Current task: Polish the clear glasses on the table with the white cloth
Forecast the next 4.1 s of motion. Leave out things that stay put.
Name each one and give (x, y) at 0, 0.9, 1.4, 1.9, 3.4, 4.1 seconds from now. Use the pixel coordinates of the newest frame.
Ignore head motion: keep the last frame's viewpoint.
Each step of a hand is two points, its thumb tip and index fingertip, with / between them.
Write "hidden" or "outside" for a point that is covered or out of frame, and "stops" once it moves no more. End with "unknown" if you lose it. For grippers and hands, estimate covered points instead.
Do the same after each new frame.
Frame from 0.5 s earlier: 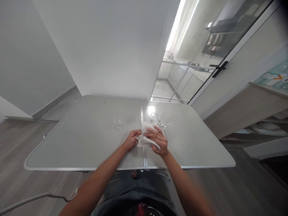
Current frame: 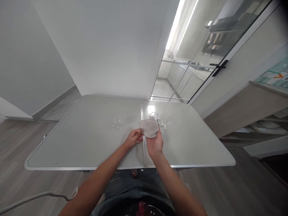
white cloth: (150, 128) (141, 129) (141, 135) (147, 129) (147, 127) (145, 136)
clear stemmed glass: (147, 130) (140, 134) (140, 133) (147, 134) (143, 129) (138, 129)
left hand: (141, 132)/(142, 137) (141, 136)/(141, 136) (139, 132)/(141, 135) (144, 138)/(143, 143) (139, 131)/(142, 134) (139, 131)/(139, 126)
right hand: (158, 127)/(150, 123) (143, 141)/(137, 138) (150, 137)/(144, 131) (150, 125)/(147, 130) (152, 124)/(148, 126) (147, 138)/(140, 135)

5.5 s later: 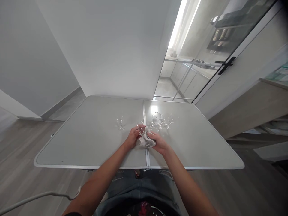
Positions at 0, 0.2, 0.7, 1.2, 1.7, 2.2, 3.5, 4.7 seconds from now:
white cloth: (147, 140) (147, 139) (145, 137) (147, 141) (146, 136) (148, 137) (147, 129) (145, 126)
clear stemmed glass: (142, 130) (142, 129) (142, 130) (142, 130) (142, 130) (143, 130) (135, 128) (134, 128)
right hand: (148, 133)/(145, 134) (147, 134)/(144, 134) (145, 138)/(145, 139) (146, 135)/(144, 134) (146, 139)/(146, 139) (148, 133)/(147, 130) (149, 129)/(148, 126) (148, 130)/(147, 128)

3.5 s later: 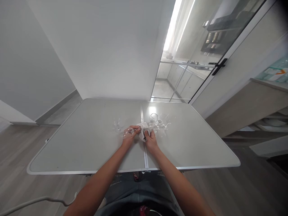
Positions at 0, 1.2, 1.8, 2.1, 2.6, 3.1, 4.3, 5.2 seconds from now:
white cloth: (144, 131) (143, 128) (143, 130) (142, 133) (142, 135) (142, 133) (143, 138) (144, 137)
right hand: (146, 130)/(146, 128) (145, 132)/(144, 130) (146, 132)/(145, 131) (144, 133)/(143, 133) stops

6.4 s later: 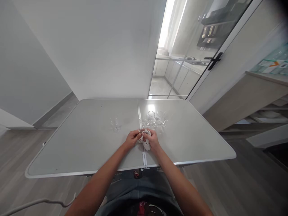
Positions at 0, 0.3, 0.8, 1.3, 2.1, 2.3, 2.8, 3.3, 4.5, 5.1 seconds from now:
white cloth: (146, 141) (150, 145) (149, 144) (161, 136) (158, 135) (158, 135) (165, 145) (158, 147) (136, 147) (152, 143)
clear stemmed glass: (142, 136) (145, 139) (146, 139) (157, 127) (155, 126) (155, 126) (150, 127) stops
clear stemmed glass: (115, 125) (115, 125) (115, 125) (115, 125) (115, 125) (115, 125) (115, 125) (114, 126) (118, 135) (132, 129)
left hand: (142, 135)/(143, 139) (144, 138)/(147, 139) (145, 139)/(147, 140) (139, 130)/(140, 134) (140, 131)/(140, 135) (140, 131)/(140, 135) (124, 132)/(125, 134) (120, 126)/(114, 124) (132, 135)/(126, 136) (137, 135)/(133, 128)
right hand: (142, 134)/(141, 132) (144, 138)/(144, 135) (144, 138)/(146, 137) (156, 128)/(158, 128) (153, 127)/(155, 127) (153, 127)/(155, 127) (166, 134)/(166, 133) (161, 141)/(164, 140) (148, 155)/(151, 152) (160, 135)/(159, 135)

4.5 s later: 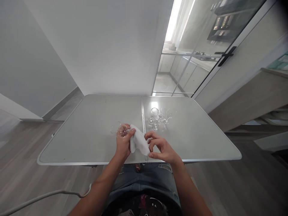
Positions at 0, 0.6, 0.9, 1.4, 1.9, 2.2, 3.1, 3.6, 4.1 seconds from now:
white cloth: (139, 142) (154, 139) (158, 123) (147, 130) (146, 131) (146, 131) (146, 134) (150, 128) (147, 132)
clear stemmed glass: (122, 130) (134, 125) (139, 127) (143, 129) stops
left hand: (135, 131)/(129, 132) (140, 130)/(136, 124) (144, 133)/(141, 123) (144, 135)/(142, 126) (143, 133)/(144, 125) (143, 134)/(143, 125) (143, 134)/(143, 125) (144, 136)/(143, 124) (143, 133)/(142, 123)
right hand: (150, 151)/(153, 148) (163, 132)/(161, 132) (156, 132)/(158, 131) (150, 136)/(148, 121) (147, 136)/(150, 124) (147, 138)/(149, 129) (147, 137)/(151, 137) (150, 139)/(145, 141) (150, 135)/(152, 130)

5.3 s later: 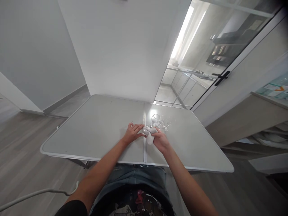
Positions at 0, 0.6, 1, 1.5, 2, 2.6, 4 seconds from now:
white cloth: (149, 134) (151, 129) (148, 133) (150, 128) (151, 128) (152, 124) (145, 125)
left hand: (145, 135)/(145, 126) (145, 135)/(145, 125) (144, 133)/(144, 125) (145, 135)/(144, 125) (145, 134)/(143, 124) (144, 133)/(142, 124) (141, 133)/(139, 140)
right hand: (152, 135)/(154, 131) (153, 140)/(151, 142) (152, 137)/(152, 130) (155, 136)/(149, 140) (152, 137)/(153, 135) (152, 136)/(152, 134) (147, 132)/(146, 126)

